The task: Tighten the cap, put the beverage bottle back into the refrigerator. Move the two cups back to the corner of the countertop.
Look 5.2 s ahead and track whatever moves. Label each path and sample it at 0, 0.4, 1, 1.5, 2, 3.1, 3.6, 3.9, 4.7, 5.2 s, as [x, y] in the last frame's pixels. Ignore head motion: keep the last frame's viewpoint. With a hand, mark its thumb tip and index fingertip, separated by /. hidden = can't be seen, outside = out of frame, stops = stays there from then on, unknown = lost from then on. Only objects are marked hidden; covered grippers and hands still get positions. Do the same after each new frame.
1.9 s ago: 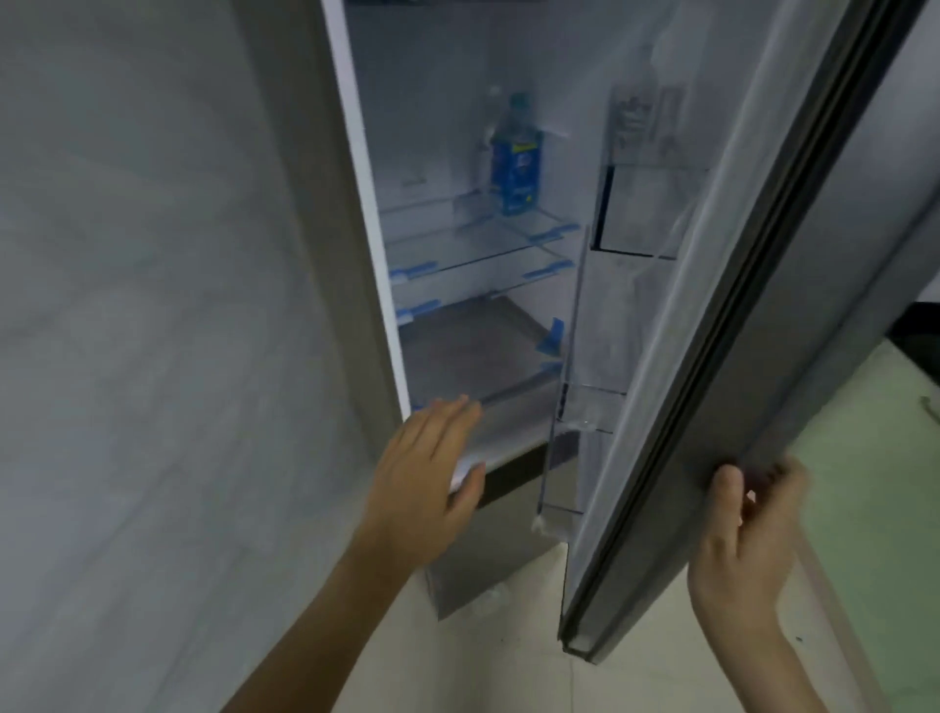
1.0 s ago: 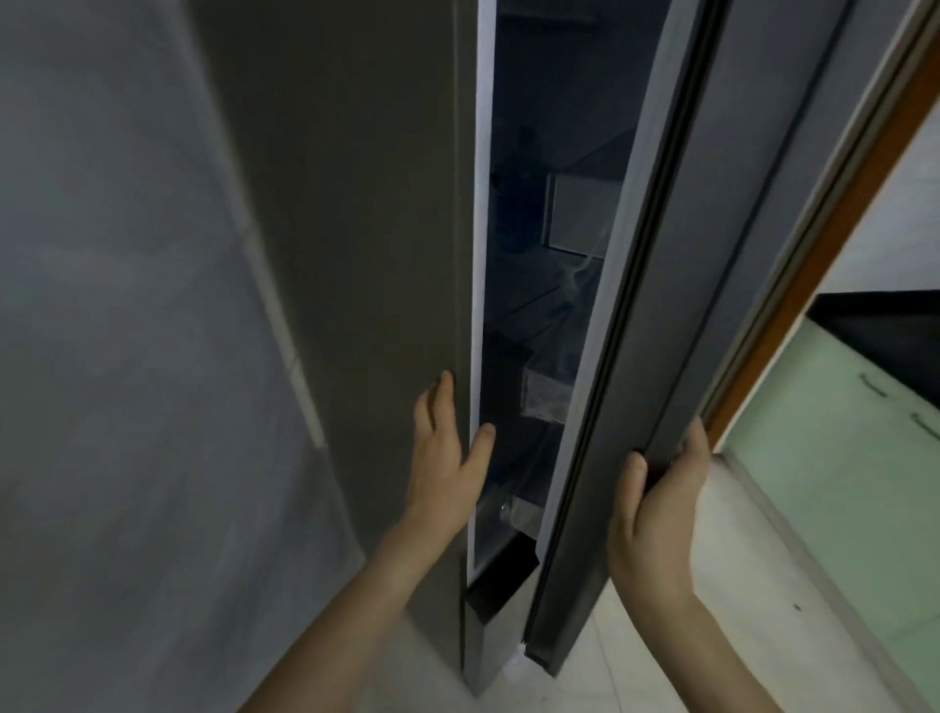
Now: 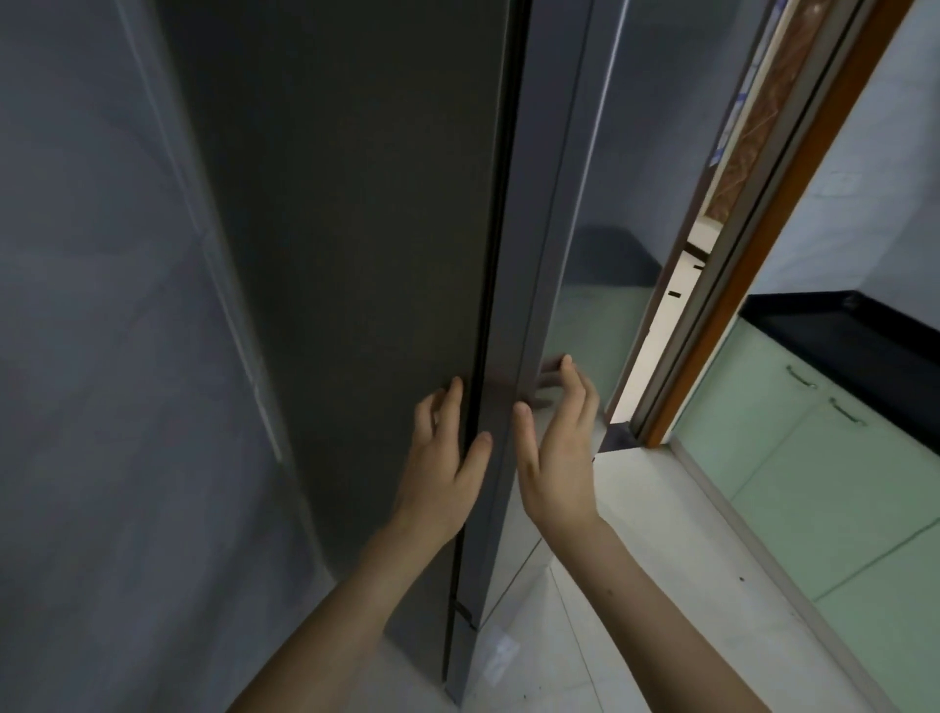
gray upper refrigerator door: [587, 272] [524, 398] stops
left hand: [486, 429]/[458, 375] [571, 458]/[556, 408] outside outside unknown
right hand: [520, 400]/[561, 358] [637, 454]/[648, 403] outside unknown

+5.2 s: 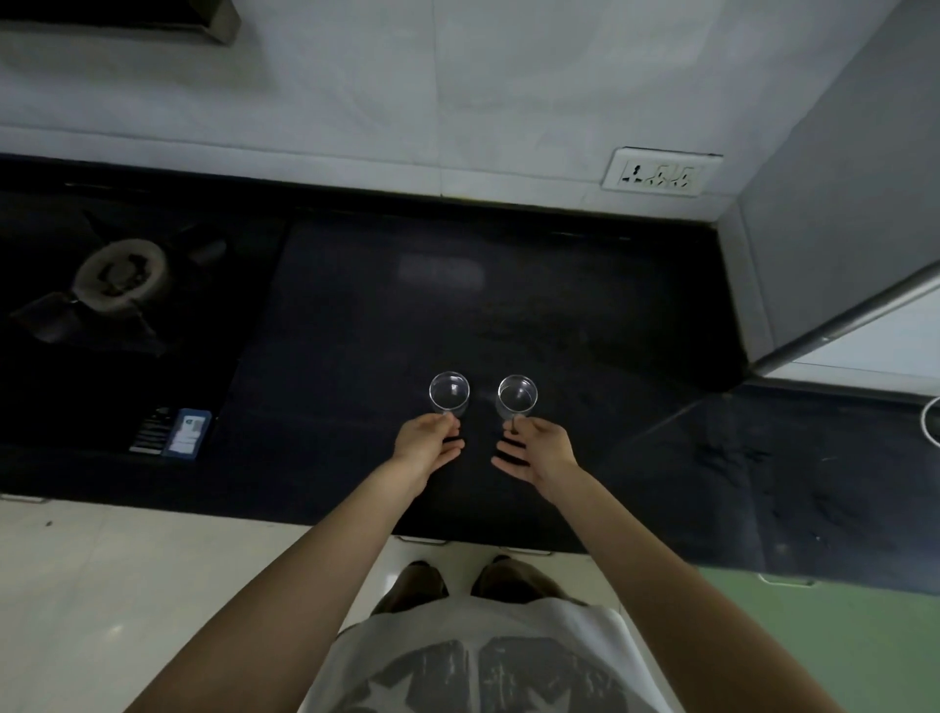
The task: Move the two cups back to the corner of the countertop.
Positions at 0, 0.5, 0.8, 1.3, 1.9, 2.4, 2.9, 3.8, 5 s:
small glass cup with white handle: [449, 394] [443, 400] [434, 407] [366, 439] outside outside outside outside outside
small clear glass cup: [515, 397] [517, 400] [514, 395] [456, 396] [227, 601] outside outside outside outside
left hand: [451, 416]/[459, 424] [438, 426]/[449, 428] [430, 436]/[441, 437] [369, 474]/[386, 476] outside outside outside outside outside
right hand: [514, 421]/[503, 428] [520, 425]/[507, 428] [526, 423]/[512, 426] [480, 426]/[467, 437] [258, 636]/[257, 656] outside outside outside outside

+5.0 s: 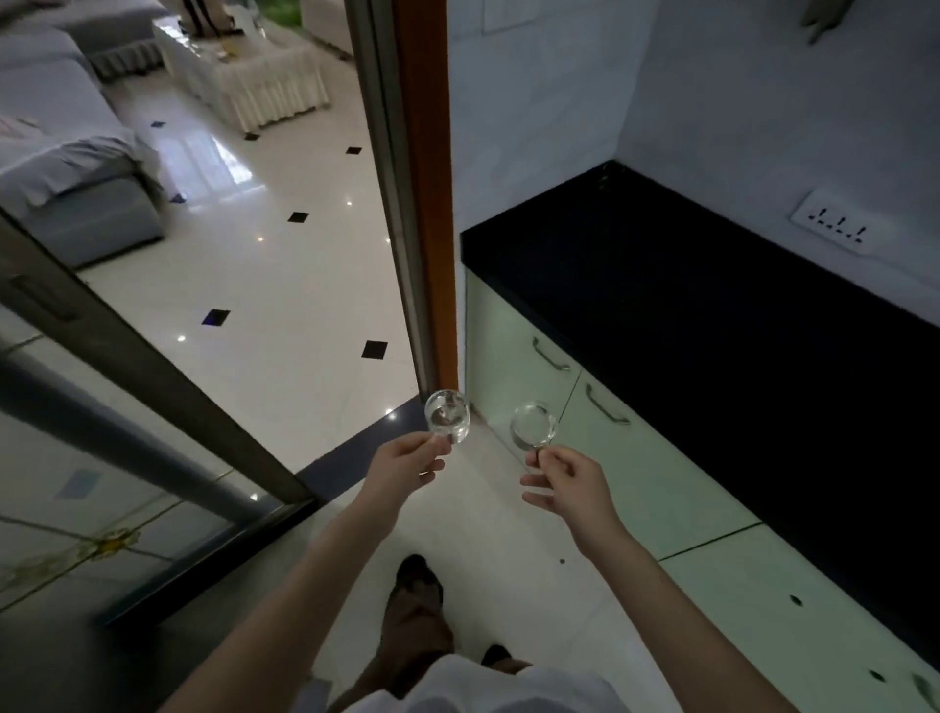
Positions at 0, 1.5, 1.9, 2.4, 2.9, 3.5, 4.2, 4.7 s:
small glass cup with white handle: [448, 416] [584, 235] [595, 225] [594, 231] [601, 229] [601, 225] [607, 217] [624, 191]
small clear glass cup: [533, 426] [624, 250] [626, 238] [624, 240] [628, 236] [629, 238] [633, 233] [652, 213]
left hand: [445, 442]/[453, 448] [570, 246]/[577, 249] [583, 235]/[589, 237] [584, 239]/[588, 245] [592, 237]/[595, 243] [596, 237]/[591, 220] [609, 231]/[609, 215] [631, 203]/[626, 190]
right hand: [542, 456]/[527, 457] [619, 270]/[611, 266] [619, 256]/[613, 251] [616, 257]/[611, 250] [620, 249]/[615, 247] [613, 244]/[653, 244] [620, 237]/[645, 235] [640, 215]/[661, 215]

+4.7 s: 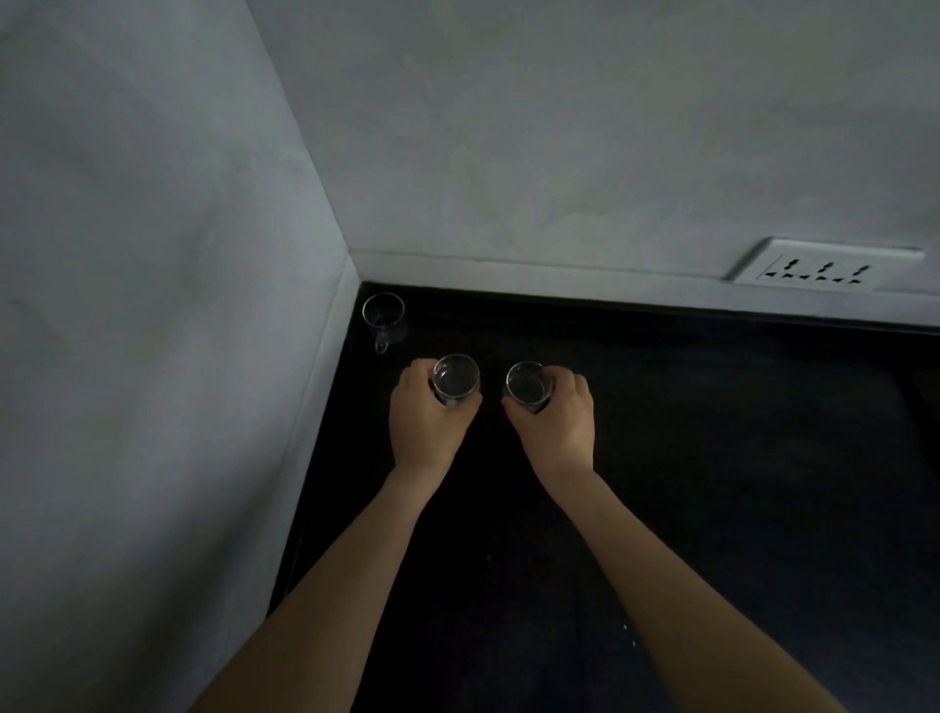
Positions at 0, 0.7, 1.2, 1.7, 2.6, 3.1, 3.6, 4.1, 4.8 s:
small glass cup with white handle: [455, 379] [456, 340] [456, 339] [447, 329] [441, 314] stops
small clear glass cup: [527, 385] [517, 344] [514, 342] [499, 333] [482, 321] stops
left hand: [483, 392]/[456, 373] [480, 352]/[455, 335] [474, 354]/[446, 338] [463, 344]/[439, 326] [456, 332]/[440, 315] [454, 334]/[436, 315] [415, 348]/[391, 329] [385, 340]/[381, 327] [443, 335]/[440, 350]
right hand: [509, 398]/[539, 371] [500, 354]/[529, 338] [500, 354]/[529, 339] [484, 345]/[513, 332] [466, 331]/[496, 322] [467, 327]/[497, 317] [448, 355]/[486, 324] [459, 339]/[503, 311] [470, 334]/[498, 314]

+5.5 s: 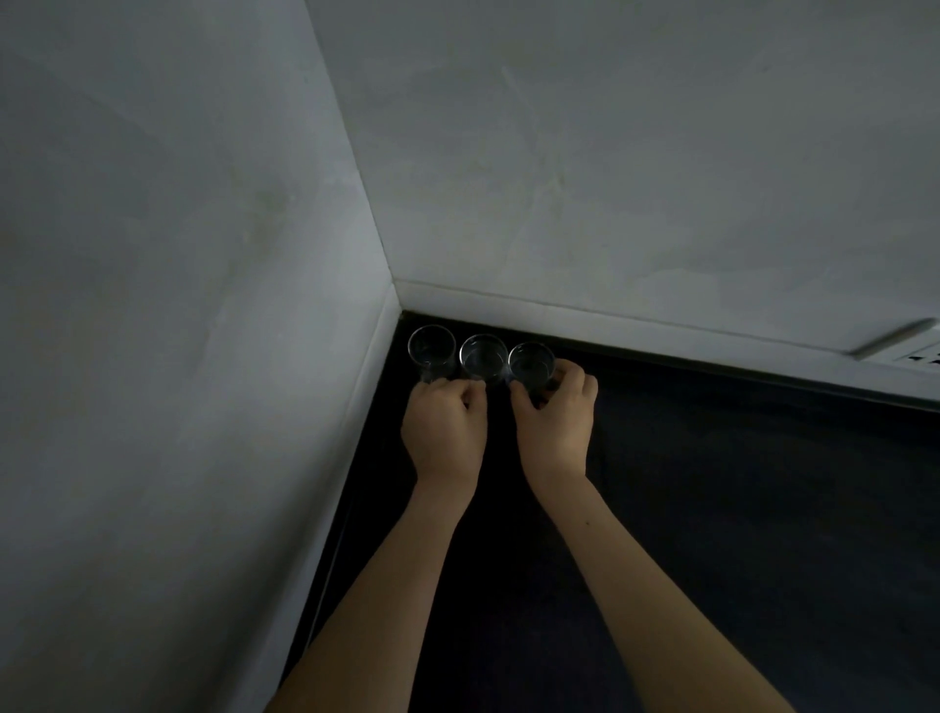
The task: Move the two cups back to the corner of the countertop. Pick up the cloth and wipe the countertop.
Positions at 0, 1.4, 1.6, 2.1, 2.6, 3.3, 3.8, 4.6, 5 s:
small glass cup with white handle: [483, 359] [491, 386] [491, 386] [491, 386] [491, 386] hidden hidden hidden hidden
small clear glass cup: [530, 366] [539, 390] [539, 390] [539, 390] [539, 390] hidden hidden hidden hidden
left hand: [475, 385]/[476, 405] [703, 681]/[685, 538] outside/[735, 698] outside outside unknown
right hand: [516, 382]/[546, 365] [795, 666]/[810, 542] outside outside outside unknown

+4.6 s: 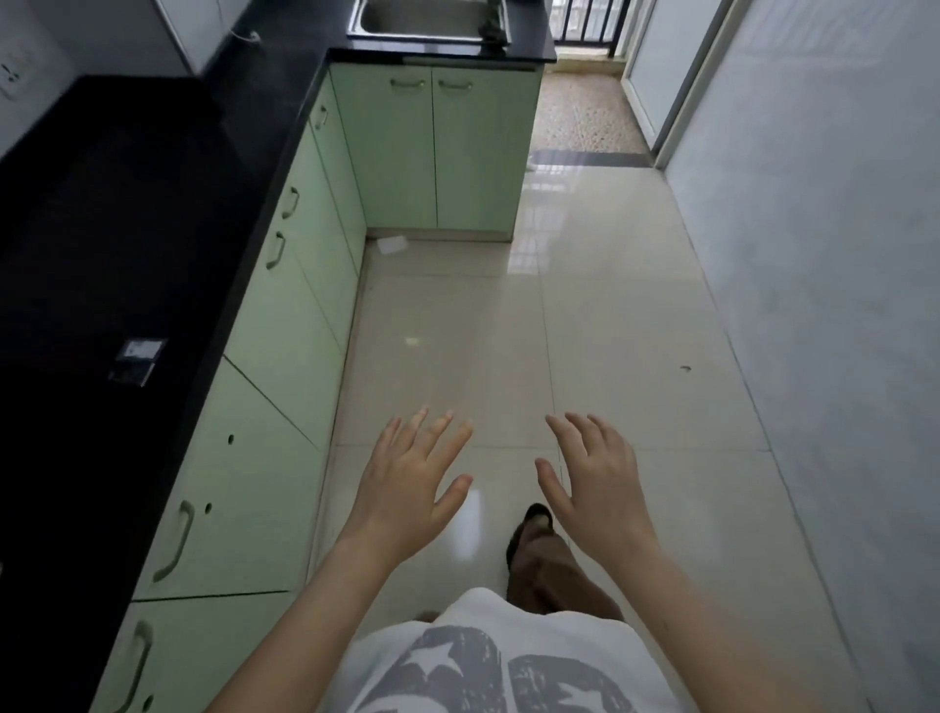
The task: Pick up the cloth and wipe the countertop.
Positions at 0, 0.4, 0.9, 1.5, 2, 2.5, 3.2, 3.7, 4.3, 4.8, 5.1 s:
left hand: [464, 473]/[464, 426] [518, 276]/[504, 252] [491, 179]/[482, 159] [434, 67]/[426, 68] outside [389, 5]/[382, 7] outside outside outside outside outside
right hand: [546, 458]/[555, 425] [565, 275]/[562, 261] [520, 175]/[514, 165] [461, 69]/[460, 66] [432, 8]/[427, 2] [417, 14]/[417, 15] outside outside outside outside outside

